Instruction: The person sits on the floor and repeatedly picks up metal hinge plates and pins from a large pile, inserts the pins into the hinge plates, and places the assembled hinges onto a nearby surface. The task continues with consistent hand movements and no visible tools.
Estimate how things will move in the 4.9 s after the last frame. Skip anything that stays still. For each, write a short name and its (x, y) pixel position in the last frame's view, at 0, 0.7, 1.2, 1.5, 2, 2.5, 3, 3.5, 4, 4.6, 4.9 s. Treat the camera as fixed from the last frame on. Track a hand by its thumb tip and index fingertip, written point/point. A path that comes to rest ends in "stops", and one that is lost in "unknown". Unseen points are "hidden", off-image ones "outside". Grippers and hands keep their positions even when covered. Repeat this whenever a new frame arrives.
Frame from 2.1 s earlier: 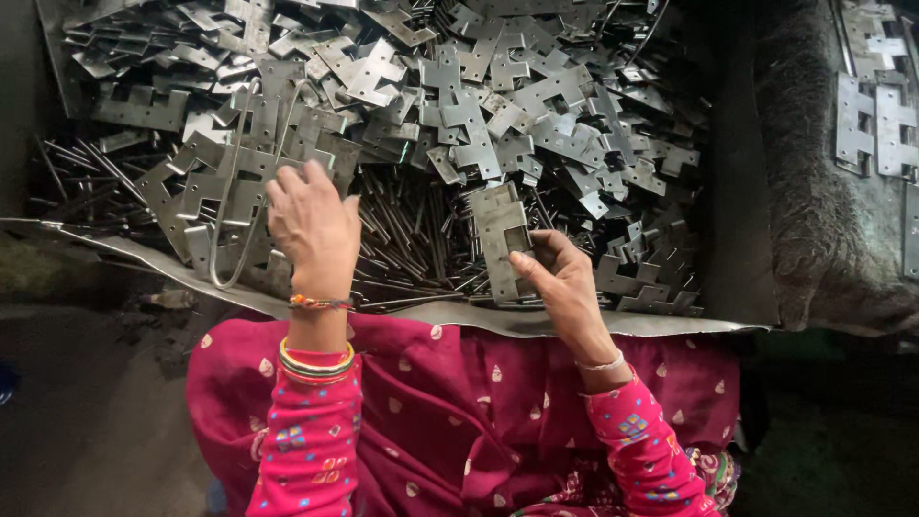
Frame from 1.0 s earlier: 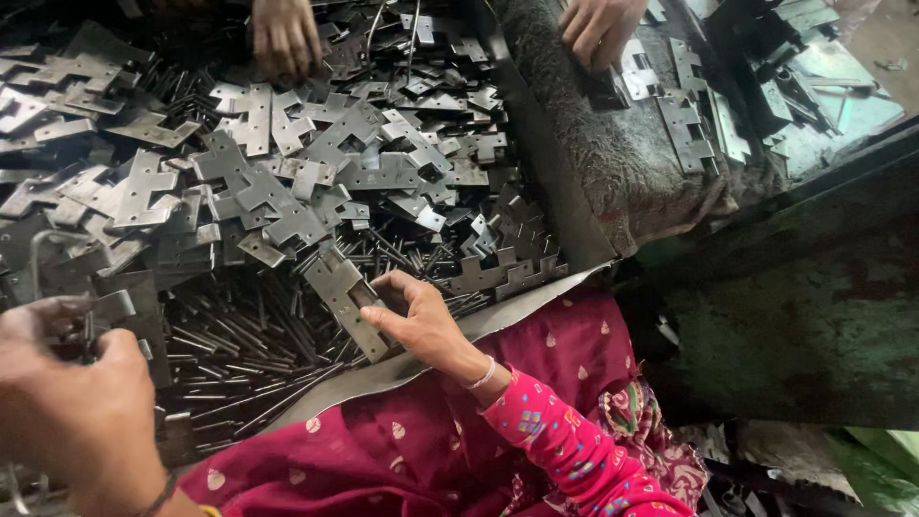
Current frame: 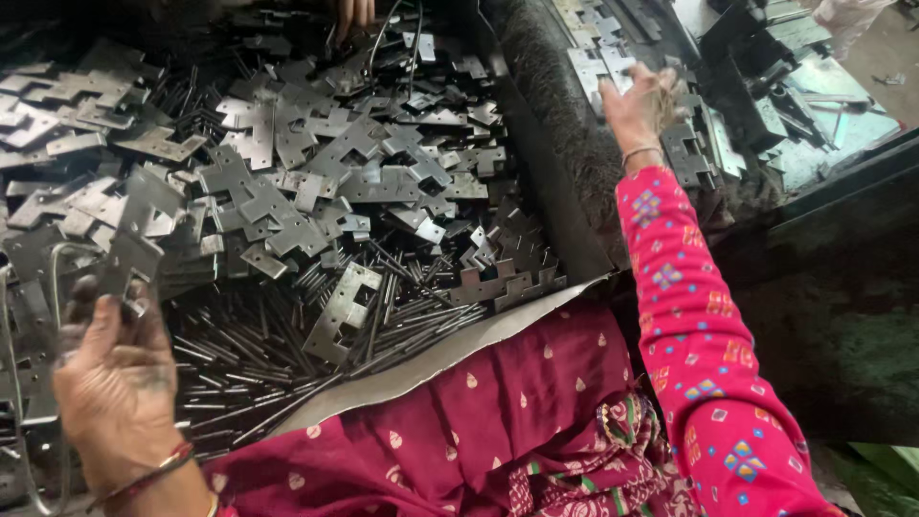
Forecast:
notched steel hinge plate: (136, 237) (116, 269) (293, 285) (372, 291) (346, 302) (242, 292) (325, 306) (333, 310) (357, 298) (639, 139) (655, 136)
notched steel mating plate: (481, 284) (481, 284) (473, 275) (468, 269) (459, 259) (475, 257) (399, 254) (350, 306) (371, 288) (653, 134) (667, 136)
notched steel hinge plate: (342, 312) (342, 312) (342, 312) (342, 312) (342, 312) (342, 312) hidden hidden hidden (359, 282) (366, 273)
steel hinge pin: hidden hidden hidden hidden hidden hidden (341, 303) (347, 303) (374, 285) (654, 131) hidden
left hand: (101, 296)/(92, 293) (180, 303)/(137, 244) (318, 300)/(311, 271) (377, 327)/(361, 302) (344, 327)/(318, 302) (247, 271)/(261, 261) (327, 277)/(339, 267) (294, 270)/(334, 263) (339, 269)/(371, 261) (359, 274)/(370, 271) (376, 281)/(371, 278)
right hand: (609, 78)/(629, 70) (474, 288)/(462, 255) (473, 286)/(461, 270) (453, 267)/(450, 233) (457, 250)/(459, 229) (479, 234)/(484, 222) (443, 261)/(437, 241) (353, 363)/(347, 317) (388, 305)/(377, 289) (650, 142)/(666, 135) (575, 179)/(582, 168)

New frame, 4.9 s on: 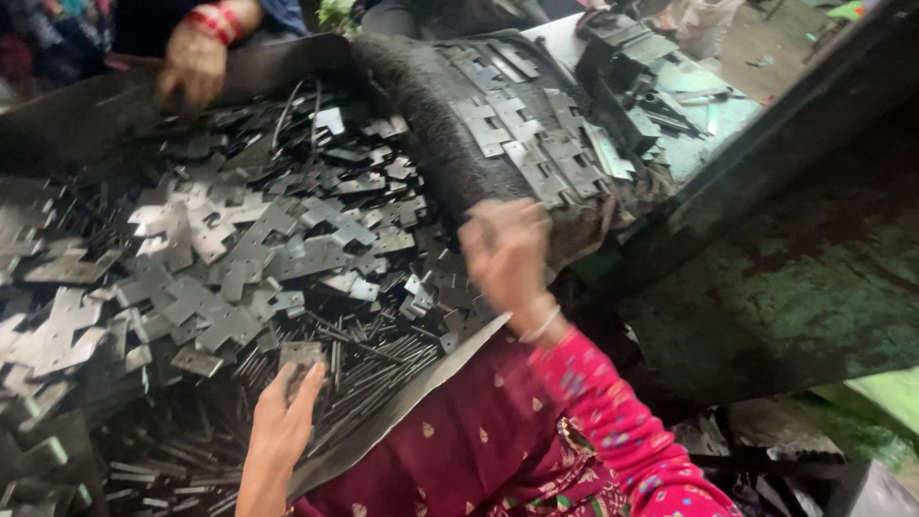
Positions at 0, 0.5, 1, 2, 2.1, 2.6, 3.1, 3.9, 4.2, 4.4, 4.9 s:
notched steel hinge plate: (300, 366) (296, 368) (278, 355) (267, 346) (261, 347) (262, 344) hidden hidden hidden hidden (290, 351)
left hand: (315, 370)/(312, 367) (292, 361)/(287, 360) (275, 365)/(271, 360) (271, 360)/(267, 348) (271, 355)/(269, 346) (272, 347)/(270, 345) (310, 335)/(303, 339) (330, 330)/(317, 341) (337, 338)/(332, 348) (339, 331)/(326, 344) (327, 325)/(320, 326)
right hand: (472, 230)/(475, 220) (347, 371)/(366, 359) (333, 362)/(355, 352) (320, 345)/(340, 343) (314, 349)/(333, 345) (311, 357)/(327, 350) (313, 359)/(324, 349) (316, 362)/(315, 361) (316, 363)/(317, 361) (320, 362)/(322, 359) (318, 373)/(330, 354)

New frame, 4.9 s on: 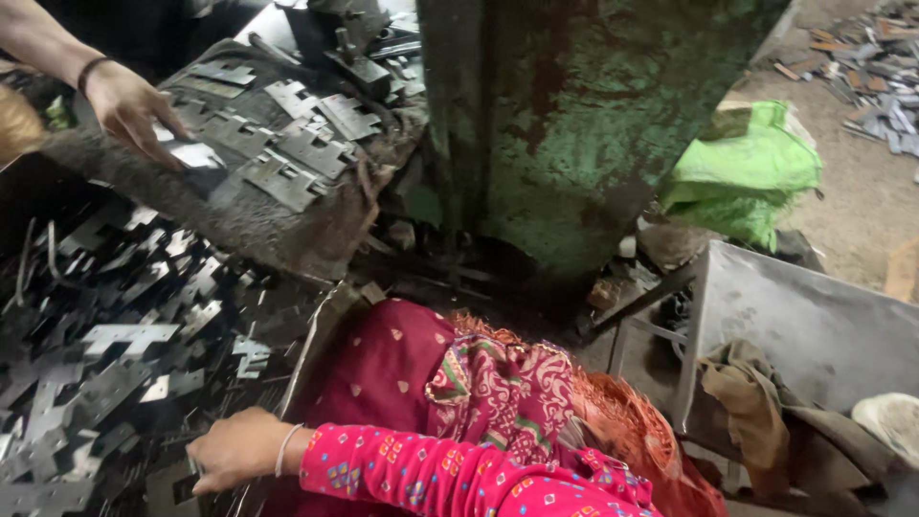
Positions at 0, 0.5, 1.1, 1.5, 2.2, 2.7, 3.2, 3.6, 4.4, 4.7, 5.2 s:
notched steel hinge plate: (172, 488) outside outside outside outside outside outside outside outside outside outside
left hand: (204, 437)/(204, 440) outside outside outside outside outside outside outside outside outside outside
right hand: (199, 495)/(212, 465) (208, 507)/(225, 470) outside/(223, 483) (203, 515)/(219, 474) outside/(215, 471) outside/(198, 483) outside/(211, 492) outside/(205, 494) outside/(212, 492) (251, 424)/(250, 388) (292, 366)/(265, 346)

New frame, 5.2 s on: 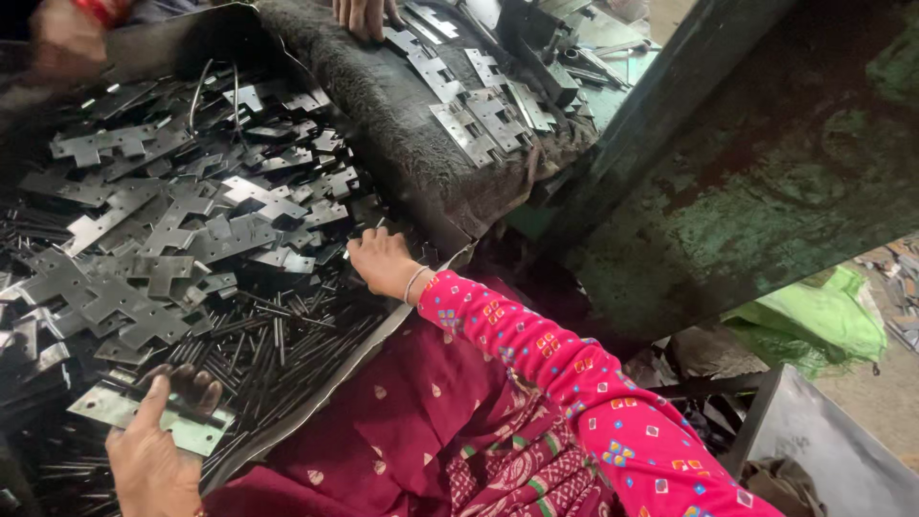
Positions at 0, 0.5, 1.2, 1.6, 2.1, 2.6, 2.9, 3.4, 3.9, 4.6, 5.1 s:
notched steel hinge plate: (151, 414) (163, 434) (209, 422) (192, 415) (225, 422) (187, 424) (220, 416) (231, 409) (233, 403) (236, 402) (235, 387)
notched steel mating plate: hidden (339, 224) (347, 265) (323, 273) (200, 397) (201, 407) (227, 399) (239, 395) (241, 389) (245, 387) (248, 374)
notched steel hinge plate: hidden hidden hidden hidden hidden hidden outside outside outside (53, 505) (128, 439)
steel hinge pin: (165, 401) (173, 425) (200, 407) (213, 413) (230, 422) (215, 386) (245, 376) (255, 373) (261, 370) stops
left hand: (157, 379)/(166, 370) (142, 408)/(159, 391) (164, 389)/(178, 371) (190, 382)/(201, 365) (172, 392)/(208, 368) (186, 389)/(209, 366) (161, 418)/(125, 427) outside outside (21, 476)/(76, 445) (135, 466)/(119, 449)
right hand: (374, 275)/(362, 246) (347, 266)/(342, 242) (343, 291)/(339, 277) (325, 294)/(329, 269) (185, 377)/(186, 347) (248, 410)/(239, 386) (261, 401)/(254, 384) (264, 396)/(259, 376) (266, 394)/(263, 374) (269, 392)/(265, 373) (262, 388)/(262, 366)

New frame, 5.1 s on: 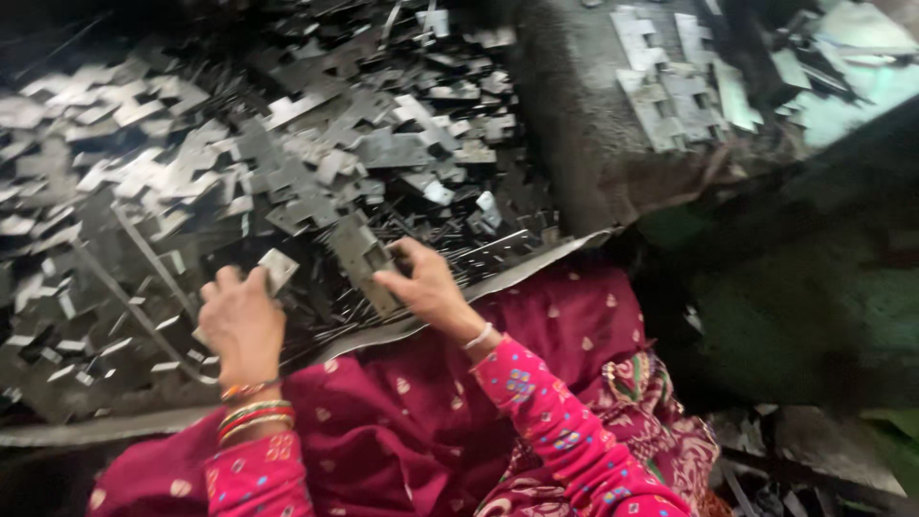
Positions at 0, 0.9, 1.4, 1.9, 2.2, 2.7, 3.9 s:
notched steel hinge plate: (363, 264) (361, 279) (359, 281) (359, 275) (368, 263) (458, 135) (564, 63)
notched steel mating plate: (378, 257) (369, 272) (366, 274) (368, 269) (380, 256) (469, 130) (568, 61)
notched steel hinge plate: (270, 273) (179, 320) (237, 302) (251, 295) (264, 292) (264, 292) (251, 289)
steel hinge pin: hidden (213, 305) (256, 280) (271, 279) (282, 277) (287, 279) (279, 279)
left hand: (268, 295)/(262, 278) (154, 289)/(173, 280) (236, 270)/(240, 261) (250, 268)/(256, 256) (267, 266)/(273, 255) (272, 266)/(276, 256) (263, 265)/(271, 254)
right hand: (378, 276)/(383, 257) (382, 283)/(384, 266) (381, 285)/(382, 268) (380, 281)/(382, 263) (383, 273)/(387, 255) (477, 155)/(481, 141) (444, 234)/(446, 225)

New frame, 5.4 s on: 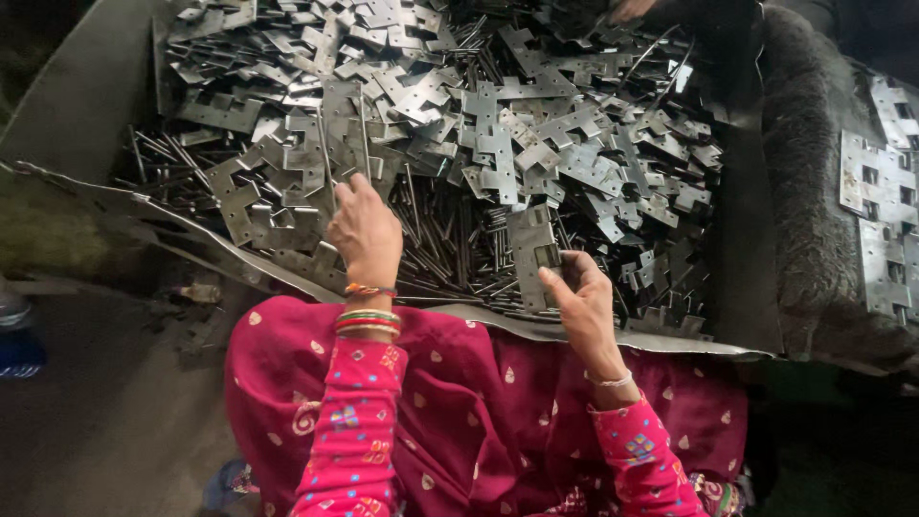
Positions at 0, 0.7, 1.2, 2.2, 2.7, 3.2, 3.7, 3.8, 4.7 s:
notched steel hinge plate: (533, 258) (542, 261) (547, 263) (545, 261) (551, 263) (546, 252) (546, 254) (551, 257) (590, 236)
notched steel mating plate: (549, 253) (556, 255) (561, 257) (560, 256) (567, 260) (561, 251) (562, 252) (566, 254) (605, 236)
notched steel hinge plate: hidden (375, 166) (372, 192) (362, 145) (390, 178) (450, 199) (453, 223) (462, 225) (467, 226)
steel hinge pin: (554, 253) (562, 255) (568, 257) (567, 257) hidden hidden hidden (572, 255) (610, 239)
left hand: (379, 198)/(359, 184) (376, 209)/(358, 160) (358, 157)/(339, 146) (358, 179)/(354, 135) (421, 196)/(398, 197) (468, 204)/(454, 197) (472, 196)/(483, 193) (480, 205)/(489, 199) (490, 214)/(494, 204)
right hand: (541, 271)/(547, 261) (551, 273)/(558, 263) (555, 274)/(561, 263) (554, 273)/(561, 264) (560, 275)/(566, 265) (553, 268)/(563, 258) (557, 269)/(566, 258) (558, 271)/(568, 259) (598, 253)/(609, 243)

